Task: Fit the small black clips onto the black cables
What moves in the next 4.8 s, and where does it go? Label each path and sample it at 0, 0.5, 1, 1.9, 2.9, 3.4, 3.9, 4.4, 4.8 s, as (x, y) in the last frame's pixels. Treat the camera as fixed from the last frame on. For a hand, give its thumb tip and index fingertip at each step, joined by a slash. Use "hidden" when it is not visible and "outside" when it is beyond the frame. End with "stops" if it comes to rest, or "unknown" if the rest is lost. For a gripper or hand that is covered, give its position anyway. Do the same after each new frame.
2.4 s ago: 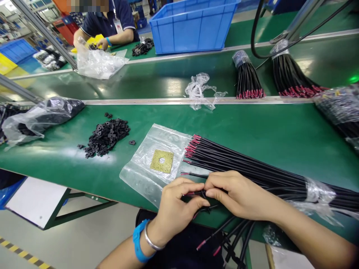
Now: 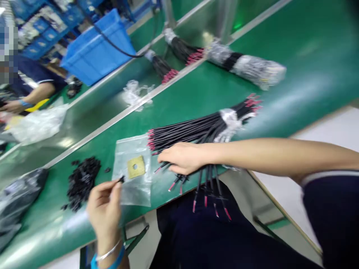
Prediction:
small black clip: (121, 180) (141, 171) (150, 170) (165, 169) (167, 168) (173, 170) (178, 174) stops
black cable with red tips: (203, 137) (189, 138) (181, 133) (182, 133) (188, 135) (194, 145) (202, 147) (203, 149) (199, 147)
left hand: (120, 184)/(113, 185) (141, 174)/(143, 174) (146, 170)/(141, 174) (172, 171)/(164, 165) (167, 178)/(164, 165) (181, 188)/(178, 177) (193, 199)/(190, 193) (185, 192)/(186, 190) (185, 195)/(186, 189)
right hand: (172, 168)/(162, 164) (165, 165)/(162, 165) (164, 164)/(165, 167) (170, 163)/(176, 167) (177, 163)/(179, 164) (186, 172)/(186, 174) (202, 185)/(200, 187) (211, 181)/(207, 185) (198, 178)/(193, 180)

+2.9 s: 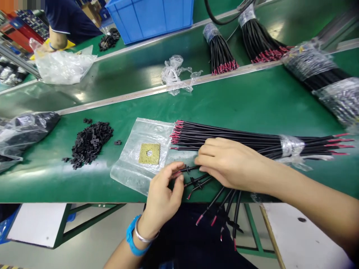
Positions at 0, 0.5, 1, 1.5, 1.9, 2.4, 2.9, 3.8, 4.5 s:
small black clip: (187, 169) (193, 174) (194, 179) (193, 180) (193, 178) (191, 177) (192, 176) hidden hidden
black cable with red tips: (263, 152) (251, 157) (245, 158) (247, 159) (248, 157) (248, 155) (253, 158) hidden hidden
bunch of black cables with clips: (247, 172) (240, 167) (240, 169) (240, 167) (243, 164) (243, 165) (245, 161) (248, 170) (249, 174)
left hand: (182, 178)/(184, 164) (195, 196)/(197, 185) (201, 212)/(202, 206) (196, 201)/(199, 200) (195, 204)/(200, 200) (193, 201)/(197, 198) (199, 216)/(198, 192) (193, 231)/(201, 192) (114, 148)/(118, 145)
right hand: (202, 169)/(202, 171) (208, 183)/(204, 184) (223, 205)/(217, 205) (234, 206)/(226, 207) (221, 196)/(212, 194) (236, 205)/(227, 210) (217, 189)/(210, 189) (203, 172)/(197, 168) (188, 162)/(189, 164)

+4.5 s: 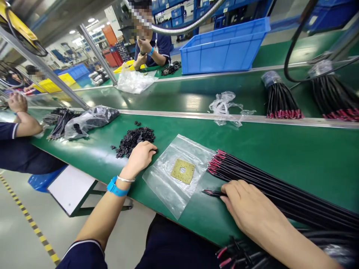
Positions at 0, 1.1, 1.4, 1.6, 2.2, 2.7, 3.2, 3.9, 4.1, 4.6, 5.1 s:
small black clip: hidden (212, 186) (221, 195) (223, 198) (230, 205) (230, 207) hidden hidden hidden hidden hidden
small black clip: hidden hidden hidden hidden hidden hidden hidden hidden (160, 155) (189, 170) (194, 173)
black cable with red tips: (303, 224) (349, 232) (353, 232) (355, 230) (350, 232) (342, 233) hidden hidden hidden hidden hidden
black cable with red tips: hidden hidden hidden hidden hidden hidden (311, 230) (294, 224) (295, 219) (307, 225) (320, 228)
bunch of black cables with clips: (297, 245) (297, 245) (297, 245) (297, 245) (297, 245) (297, 245) (301, 253) (309, 247) (311, 245) stops
left hand: (155, 151)/(158, 150) (209, 180)/(204, 189) (225, 202)/(212, 187) (232, 209)/(221, 192) (234, 220)/(223, 195) (224, 209)/(223, 197) (219, 253)/(231, 227) (144, 143)/(144, 143) (161, 152)/(159, 148) (183, 172)/(190, 169) (193, 176)/(193, 180)
right hand: (226, 194)/(226, 197) (240, 201)/(235, 202) (238, 201)/(233, 202) (242, 204)/(242, 208) (236, 204)/(240, 214) (234, 206)/(238, 214) (228, 209)/(225, 205) (225, 216)/(214, 189) (224, 203)/(216, 184) (227, 198)/(213, 191) (231, 195)/(224, 192)

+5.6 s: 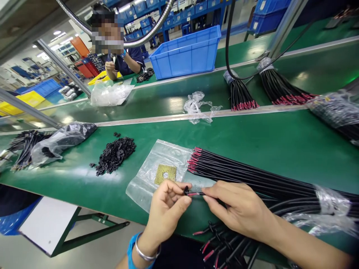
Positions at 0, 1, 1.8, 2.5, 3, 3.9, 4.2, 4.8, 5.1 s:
small black clip: (187, 191) (198, 201) (210, 202) (210, 209) hidden hidden hidden hidden hidden
small black clip: hidden hidden hidden hidden hidden hidden hidden (163, 176) (171, 179)
black cable with red tips: (283, 203) (290, 200) (290, 203) (295, 207) hidden hidden hidden hidden hidden
black cable with red tips: hidden hidden hidden hidden (279, 201) (256, 197) (258, 199) (264, 204) (269, 203)
bunch of black cables with clips: (275, 220) (275, 220) (275, 220) (275, 220) (269, 219) hidden hidden (268, 221) (268, 221)
left hand: (189, 197)/(182, 196) (206, 213)/(199, 192) (220, 209)/(213, 199) (205, 217)/(207, 204) (215, 244)/(218, 229) (173, 206)/(177, 203) (124, 160)/(124, 156) (159, 177)/(162, 175) (169, 182)/(171, 183)
right hand: (209, 196)/(204, 194) (215, 199)/(209, 198) (215, 199)/(224, 213) (215, 206)/(224, 215) (211, 183)/(213, 189) (211, 188)/(205, 186) unknown

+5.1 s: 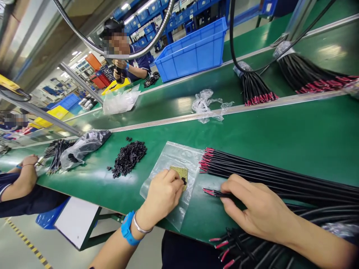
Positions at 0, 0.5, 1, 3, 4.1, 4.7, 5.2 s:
small black clip: (183, 181) (206, 190) (219, 199) hidden hidden hidden hidden
small black clip: hidden hidden hidden hidden (168, 181) (185, 181) (198, 191)
black cable with red tips: (297, 209) (328, 209) (328, 212) hidden hidden hidden hidden
black cable with red tips: hidden hidden hidden (263, 198) hidden (305, 208) (305, 211)
left hand: (181, 184)/(183, 185) (203, 189)/(200, 195) (222, 211)/(207, 194) (140, 161)/(142, 157) (165, 183)/(166, 180) (182, 181)/(183, 185) (194, 189)/(193, 195)
right hand: (227, 196)/(223, 195) (231, 196)/(229, 202) (231, 200)/(231, 206) unknown

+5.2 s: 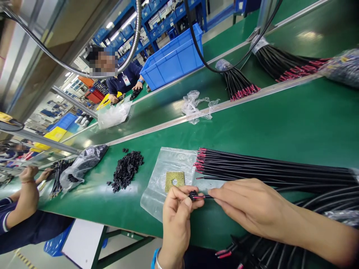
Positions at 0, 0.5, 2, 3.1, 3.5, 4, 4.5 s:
small black clip: (193, 196) (192, 196) (218, 202) hidden hidden hidden hidden
small black clip: hidden hidden hidden hidden hidden (156, 178) (180, 183)
black cable with red tips: (297, 202) (305, 200) (319, 199) hidden hidden hidden hidden
black cable with red tips: hidden hidden (300, 192) (276, 195) (269, 195) (276, 197) (284, 197)
left hand: (188, 195)/(189, 202) (192, 202)/(188, 201) (213, 205)/(206, 194) (139, 167)/(143, 163) (138, 171)/(144, 165) (155, 179)/(156, 177) (177, 188)/(180, 179)
right hand: (223, 199)/(211, 197) (225, 200)/(214, 201) (222, 199)/(231, 208) unknown

